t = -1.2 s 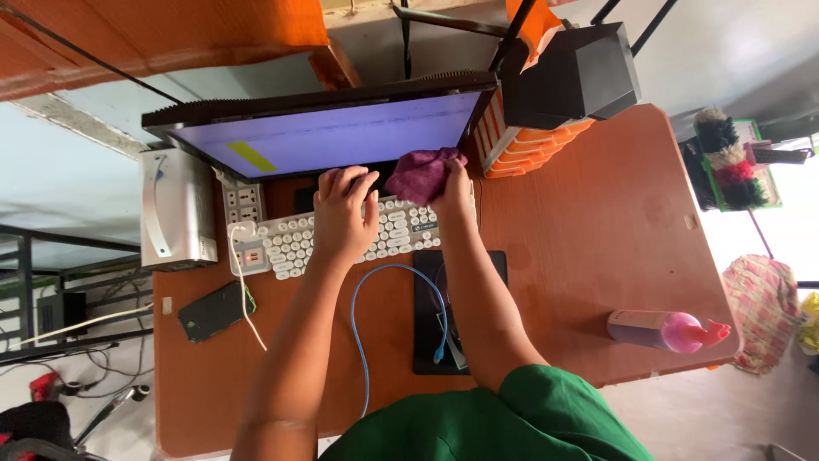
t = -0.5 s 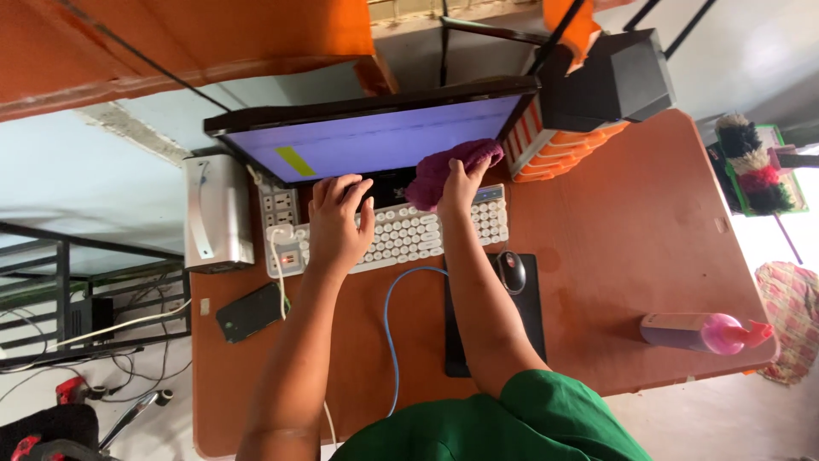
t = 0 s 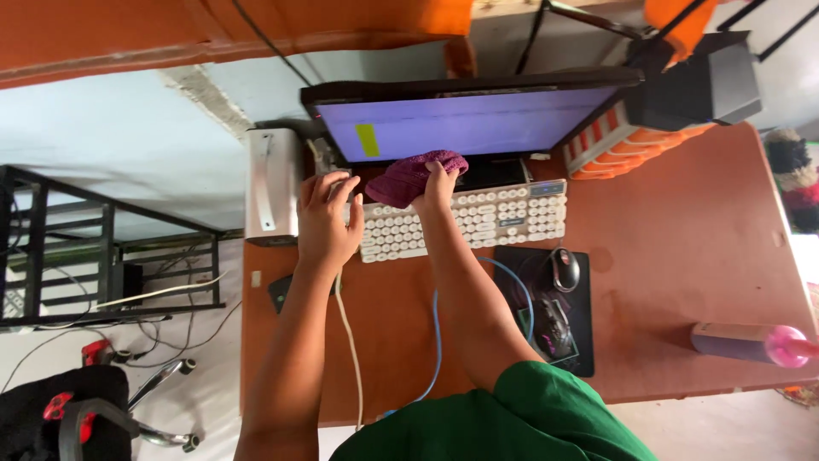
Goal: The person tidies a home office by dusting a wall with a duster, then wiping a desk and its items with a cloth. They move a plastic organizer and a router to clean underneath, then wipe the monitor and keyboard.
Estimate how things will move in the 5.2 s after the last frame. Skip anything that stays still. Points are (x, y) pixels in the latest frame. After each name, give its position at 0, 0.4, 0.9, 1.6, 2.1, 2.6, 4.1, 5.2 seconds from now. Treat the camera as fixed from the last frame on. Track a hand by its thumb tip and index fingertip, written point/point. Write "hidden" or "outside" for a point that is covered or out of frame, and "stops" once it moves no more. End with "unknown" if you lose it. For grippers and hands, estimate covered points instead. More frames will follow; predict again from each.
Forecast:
purple cloth: (409, 178) (366, 179) (463, 173) (376, 184) (348, 184) (346, 190) (330, 173) (496, 217)
left hand: (358, 195)/(356, 179) (351, 204)/(347, 188) (410, 193)/(408, 177) (316, 188)/(314, 177) (298, 189)/(294, 179) (296, 188)/(291, 178) (276, 191)/(285, 188) (426, 218)/(433, 197)
right hand: (431, 161)/(448, 148) (381, 164)/(376, 159) (492, 160)/(496, 152) (395, 171)/(404, 162) (370, 169)/(359, 163) (370, 168)/(359, 166) (346, 143)/(342, 138) (527, 212)/(510, 171)

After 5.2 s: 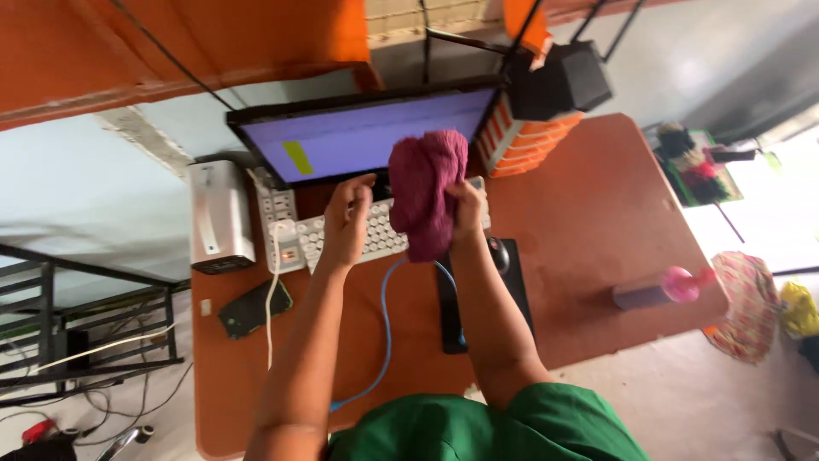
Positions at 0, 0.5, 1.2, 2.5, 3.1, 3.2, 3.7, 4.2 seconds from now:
purple cloth: (426, 192) (544, 333) (577, 431) (343, 171) (408, 167) (392, 173) (416, 167) (390, 172)
left hand: (363, 191)/(370, 178) (524, 319)/(523, 297) (599, 438)/(590, 407) (328, 197)/(329, 192) (329, 182)/(331, 176) (332, 180)/(332, 175) (348, 181)/(345, 177) (363, 182)/(361, 175)
right hand: (449, 184)/(433, 153) (588, 335)/(570, 309) (621, 416)/(596, 399) (348, 184)/(331, 177) (407, 173)/(392, 170) (385, 180)/(369, 177) (432, 187)/(406, 167) (394, 184)/(377, 178)

